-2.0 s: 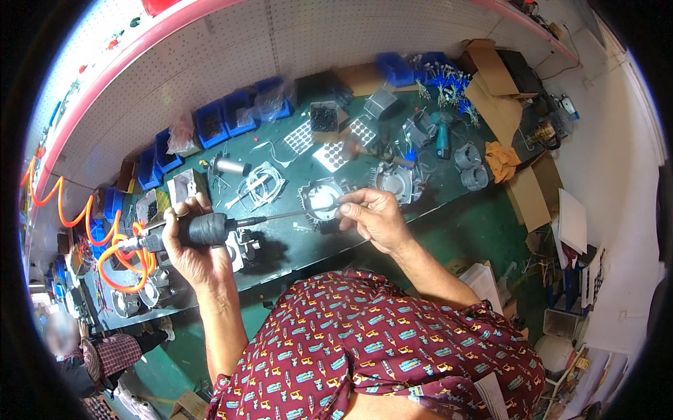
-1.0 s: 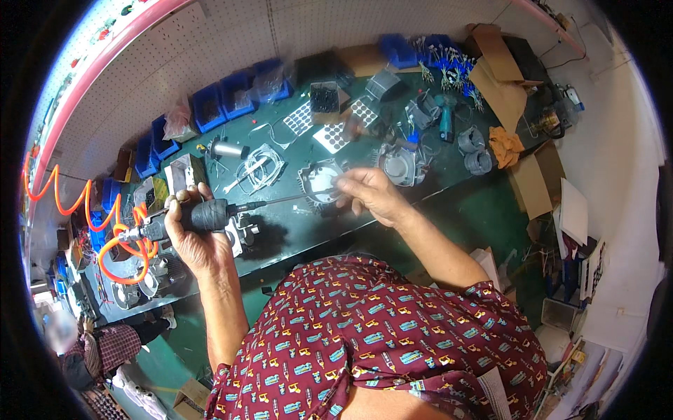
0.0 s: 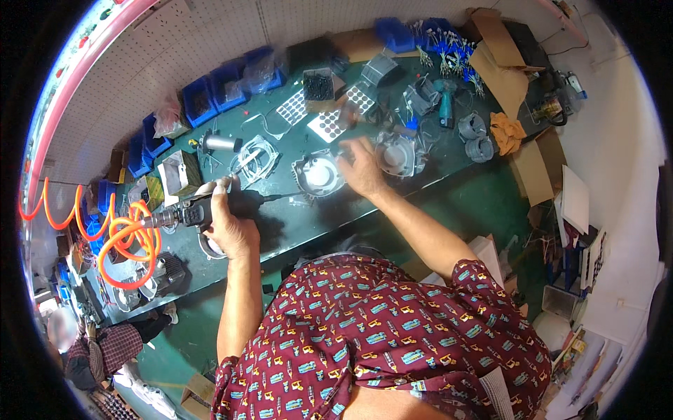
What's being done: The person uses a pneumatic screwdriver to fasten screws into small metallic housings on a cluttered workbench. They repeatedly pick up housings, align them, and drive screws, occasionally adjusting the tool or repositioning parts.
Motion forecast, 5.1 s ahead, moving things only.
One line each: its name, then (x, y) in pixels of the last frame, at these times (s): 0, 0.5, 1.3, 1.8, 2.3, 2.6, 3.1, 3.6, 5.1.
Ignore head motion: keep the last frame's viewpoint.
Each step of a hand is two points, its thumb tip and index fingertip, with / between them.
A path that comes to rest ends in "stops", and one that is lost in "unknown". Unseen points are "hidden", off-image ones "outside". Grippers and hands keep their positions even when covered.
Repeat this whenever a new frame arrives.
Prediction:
black pneumatic screwdriver: (210, 208) (243, 207) (283, 225) (282, 227) (282, 225) (274, 225) (196, 225) (196, 240) (275, 198)
orange coiled air hose: (110, 233) (118, 227) (139, 205) (145, 219) (142, 216) (137, 203) (105, 226) (111, 249) (146, 178)
finned metal housing: (319, 174) (321, 173) (316, 176) (313, 178) (312, 180) (310, 180) (281, 185) (284, 195) (325, 172)
left hand: (219, 190)/(211, 185) (257, 186)/(249, 176) (306, 198)/(288, 191) (300, 199)/(292, 201) (301, 198)/(295, 201) (293, 198)/(283, 193) (198, 205)/(192, 207) (198, 219)/(191, 221) (282, 218)/(266, 215)
right hand: (341, 159)/(343, 146) (332, 159)/(334, 151) (319, 166)/(324, 160) (316, 171)/(320, 162) (316, 171)/(320, 162) (314, 173)/(317, 162) (286, 196)/(283, 170) (289, 200)/(289, 175) (291, 219)/(284, 193)

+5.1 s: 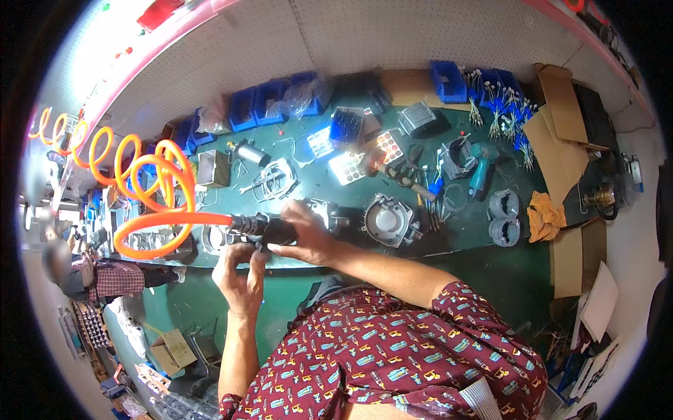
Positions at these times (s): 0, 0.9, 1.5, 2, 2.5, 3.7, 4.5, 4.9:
black pneumatic screwdriver: (265, 230) (282, 222) (293, 225) (265, 231) (258, 241) (238, 248) (132, 275) (114, 275)
orange coiled air hose: (153, 184) (157, 182) (172, 182) (152, 190) (146, 200) (128, 229) (90, 235) (77, 240)
finned metal housing: (324, 217) hidden hidden (315, 223) (312, 223) (308, 221) (312, 231) (312, 231)
left hand: (262, 252)/(249, 245) (270, 247)/(259, 250) (291, 248)/(275, 237) (294, 226)/(286, 215) (288, 228)/(278, 223) (260, 232)/(254, 227) (116, 270)/(118, 266) (100, 273)/(102, 270)
right hand: (276, 253)/(278, 227) (287, 244)/(281, 226) (293, 245)/(287, 227) (331, 241)/(322, 207) (326, 238)/(320, 207) (314, 235)/(309, 236) (192, 239)/(192, 229) (158, 229)/(161, 223)

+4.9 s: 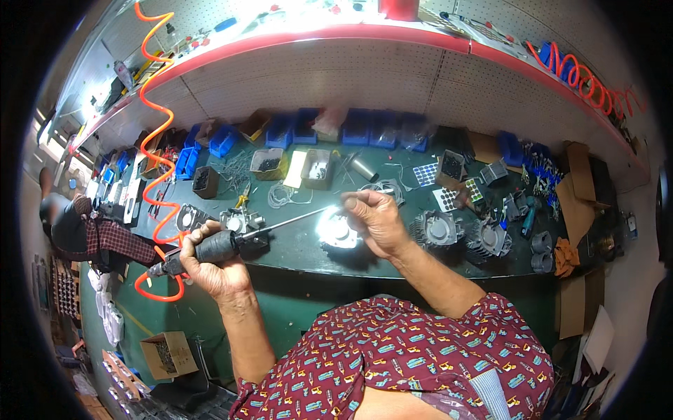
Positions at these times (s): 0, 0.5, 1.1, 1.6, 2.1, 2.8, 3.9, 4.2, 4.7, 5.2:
black pneumatic screwdriver: (213, 248) (206, 234) (183, 221) (227, 222) (206, 212) (180, 215) (169, 214) (172, 214) (161, 209) (153, 232)
orange coiled air hose: (158, 178) (148, 187) (130, 183) (158, 167) (143, 163) (125, 178) (144, 149) (148, 152) (126, 158) (117, 180)
left hand: (186, 239)/(192, 235) (183, 221)/(191, 212) (166, 211)/(174, 198) (218, 209)/(223, 198) (184, 213)/(200, 225) (159, 228)/(168, 206) (149, 197)/(155, 195) (150, 197)/(157, 195) (140, 199)/(147, 180) (140, 218)/(142, 216)
right hand: (349, 202)/(342, 198) (331, 172)/(327, 179) (310, 217)/(308, 223) (267, 228)/(266, 238) (238, 220)/(236, 226) (214, 222)/(213, 229) (287, 227)/(290, 217) (285, 229)/(288, 220) (292, 217)/(292, 215) (267, 223)/(269, 227)

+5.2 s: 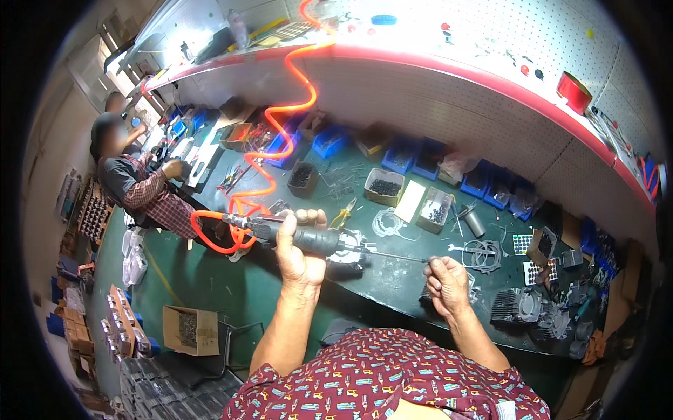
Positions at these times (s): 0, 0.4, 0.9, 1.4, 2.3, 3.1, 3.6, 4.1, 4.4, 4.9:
black pneumatic screwdriver: (305, 238) (238, 218) (224, 204) (240, 185) (231, 172) (229, 172) (235, 167) (225, 156) (225, 157) (219, 148)
orange coiled air hose: (263, 157) (231, 155) (238, 145) (260, 113) (266, 123) (276, 131) (278, 137) (269, 133) (265, 141) (246, 142)
blue bin of black screws: (280, 149) (280, 149) (280, 149) (280, 149) (280, 149) (280, 149) (280, 149) (280, 149) (278, 158) (254, 171)
blue bin of metal fasteners: (298, 124) (298, 124) (298, 124) (298, 124) (298, 124) (298, 124) (298, 124) (298, 124) (299, 134) (281, 154)
left hand: (289, 216)/(292, 214) (224, 199)/(231, 195) (211, 186)/(218, 187) (227, 168)/(234, 167) (225, 159)/(230, 158) (223, 159)/(227, 159) (230, 156)/(233, 157) (224, 151)/(227, 149) (224, 152)/(228, 151) (215, 143)/(219, 140)
right hand: (435, 261)/(432, 264) (370, 248)/(369, 246) (330, 229)/(331, 227) (332, 202)/(334, 198) (273, 185)/(285, 181) (336, 196)/(340, 195) (316, 171)/(319, 170) (295, 142)/(298, 141) (300, 154)/(300, 153) (278, 172)/(281, 174)

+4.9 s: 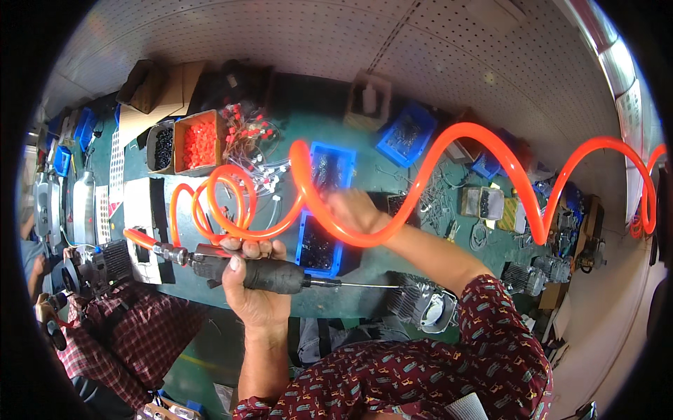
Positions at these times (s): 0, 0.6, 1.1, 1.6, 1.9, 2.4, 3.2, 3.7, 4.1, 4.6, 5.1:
black pneumatic screwdriver: (263, 274) (260, 289) (255, 294) (258, 294) (256, 293) (257, 292) (255, 286) (254, 286) (255, 289) (258, 295) (258, 298)
orange coiled air hose: (363, 239) (355, 240) (354, 237) (356, 234) (354, 235) (356, 240) (350, 237) (353, 230) (354, 226) (358, 230) (359, 230)
left hand: (232, 261)/(233, 241) (231, 276)/(231, 256) (226, 280)/(227, 262) (230, 279)/(230, 262) (228, 281)/(228, 262) (228, 277)/(228, 259) (226, 272)/(228, 253) (224, 270)/(227, 253) (225, 273)/(228, 256) (228, 279)/(230, 262) (228, 281)/(231, 265)
right hand: (329, 206)/(331, 205) (331, 171)/(327, 173) (321, 169)/(319, 170) (314, 178)/(319, 172) (330, 183)/(329, 184) (337, 167)/(335, 169) (337, 166)/(335, 167) (323, 188)/(320, 191) (321, 185)/(318, 184) (322, 178)/(318, 179) (306, 182)/(309, 175)

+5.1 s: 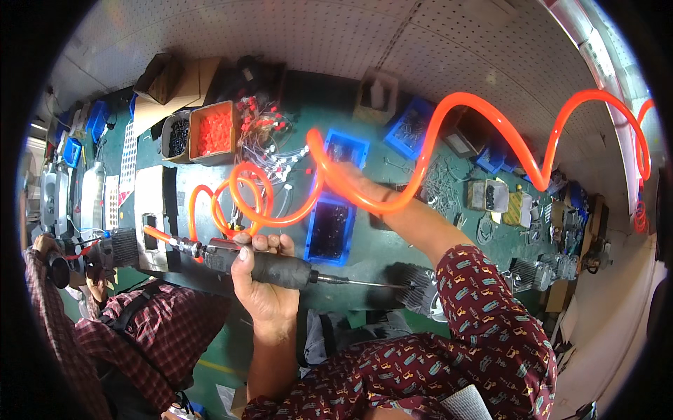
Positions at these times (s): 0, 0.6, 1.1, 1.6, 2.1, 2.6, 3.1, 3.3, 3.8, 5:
black pneumatic screwdriver: (270, 269) (269, 270) (264, 267) (263, 271) (315, 241) (434, 252) (480, 253) (483, 247) (480, 231) (475, 216)
orange coiled air hose: (368, 205) (365, 201) (364, 201) (359, 202) (410, 125) (504, 146) (544, 178) (542, 173) (529, 157) (513, 138)
small screw: hidden hidden hidden hidden (454, 239) (499, 283) (515, 294) (517, 293) (521, 288) (522, 274)
left hand: (241, 252)/(245, 236) (241, 252)/(246, 237) (237, 250)/(241, 235) (235, 252)/(239, 238) (292, 220)/(300, 209) (439, 232)/(442, 229) (492, 235)/(493, 235) (494, 228)/(495, 228) (489, 210)/(489, 212) (481, 194)/(483, 196)
right hand: (317, 175)/(320, 168) (325, 171)/(327, 170) (322, 175)/(318, 161) (327, 176)/(326, 168) (459, 239)/(462, 236) (502, 286)/(501, 281) (518, 297)/(516, 293) (519, 296)/(518, 291) (523, 291)/(523, 288) (527, 280)/(523, 277)

